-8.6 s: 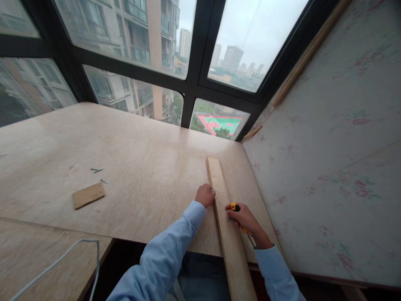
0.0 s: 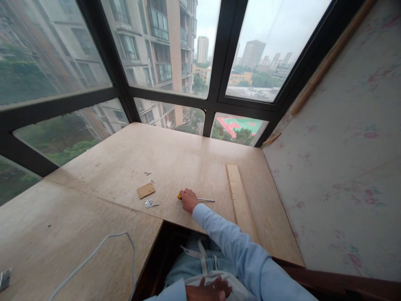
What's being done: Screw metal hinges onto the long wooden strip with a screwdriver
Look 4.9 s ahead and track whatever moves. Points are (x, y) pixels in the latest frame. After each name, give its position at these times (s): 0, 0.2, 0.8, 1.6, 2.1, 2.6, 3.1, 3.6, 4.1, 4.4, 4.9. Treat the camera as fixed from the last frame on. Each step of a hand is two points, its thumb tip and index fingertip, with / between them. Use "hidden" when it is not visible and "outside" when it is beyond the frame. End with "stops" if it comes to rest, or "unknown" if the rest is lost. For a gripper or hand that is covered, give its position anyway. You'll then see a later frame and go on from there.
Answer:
long wooden strip: (242, 206) (242, 206) (242, 206) (242, 206) (242, 206) (244, 218) (242, 217) (198, 191) (144, 192) (129, 193) (123, 195)
yellow and black screwdriver: (191, 198) (191, 198) (191, 199) (170, 192) (167, 191) stops
left hand: outside/(229, 291) outside/(231, 290) outside/(239, 292) unknown
right hand: (185, 202)/(181, 197) (185, 202)/(181, 196) (185, 202)/(181, 196) (165, 186)/(169, 180) (178, 189)/(182, 181) (243, 198)/(248, 190) (241, 197)/(240, 197) (203, 188)/(206, 184) (158, 190)/(161, 185) (187, 198)/(188, 193) (214, 200)/(212, 195)

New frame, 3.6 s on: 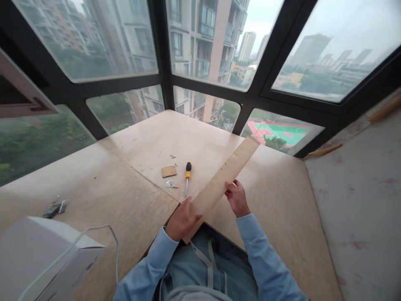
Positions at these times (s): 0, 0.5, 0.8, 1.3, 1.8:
long wooden strip: (219, 184) (168, 170) (155, 168) (150, 169) (151, 169)
left hand: (202, 216)/(195, 200) (165, 188)/(151, 172) (152, 186)/(138, 173) (148, 184)/(131, 174) (151, 182)/(137, 180)
right hand: (226, 182)/(230, 180) (181, 172)/(184, 168) (207, 188)/(208, 184) (235, 199)/(233, 194) (234, 199)/(232, 195)

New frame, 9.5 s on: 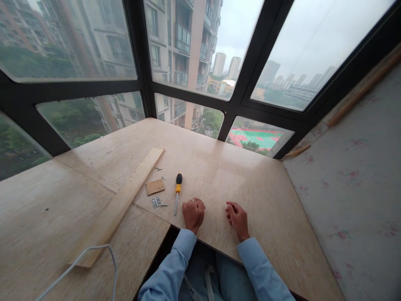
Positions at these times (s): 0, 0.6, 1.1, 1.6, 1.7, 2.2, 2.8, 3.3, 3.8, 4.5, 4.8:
long wooden strip: (125, 198) (125, 198) (125, 198) (125, 198) (125, 198) (125, 198) (129, 187) (132, 187) (156, 164) (294, 222) (313, 233)
right hand: (229, 205)/(226, 203) (229, 205)/(225, 204) (230, 206)/(225, 204) (229, 207)/(224, 205) (229, 207)/(224, 205) (228, 208)/(224, 206) (227, 207)/(225, 206) (228, 206)/(226, 204) (228, 207)/(224, 206) (294, 228)/(287, 219) (307, 234)/(297, 224)

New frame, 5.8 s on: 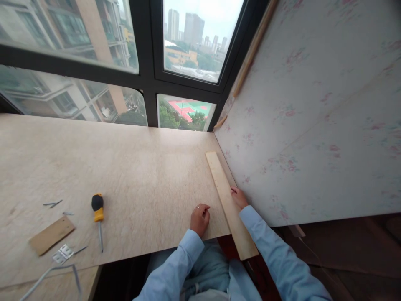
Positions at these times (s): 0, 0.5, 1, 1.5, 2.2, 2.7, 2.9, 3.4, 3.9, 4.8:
small wooden block: (52, 235) (52, 235) (52, 235) (52, 235) (61, 233) (47, 241) (53, 234) (111, 204) (20, 266) hidden
left hand: (205, 212)/(210, 210) (205, 213)/(210, 212) (198, 221)/(201, 218) (68, 244)/(58, 235) (67, 241)/(41, 230) (56, 245)/(29, 235) (65, 238)/(34, 229) (118, 211)/(101, 197) (33, 261)/outside (60, 266)/(65, 244)
right hand: (229, 191)/(225, 188) (219, 199)/(226, 189) (221, 199)/(227, 190) (220, 198)/(228, 191) (220, 198)/(228, 190) (220, 199)/(228, 191) (220, 199)/(228, 191) (220, 198)/(228, 190) (220, 198)/(227, 191) (201, 207)/(203, 195)

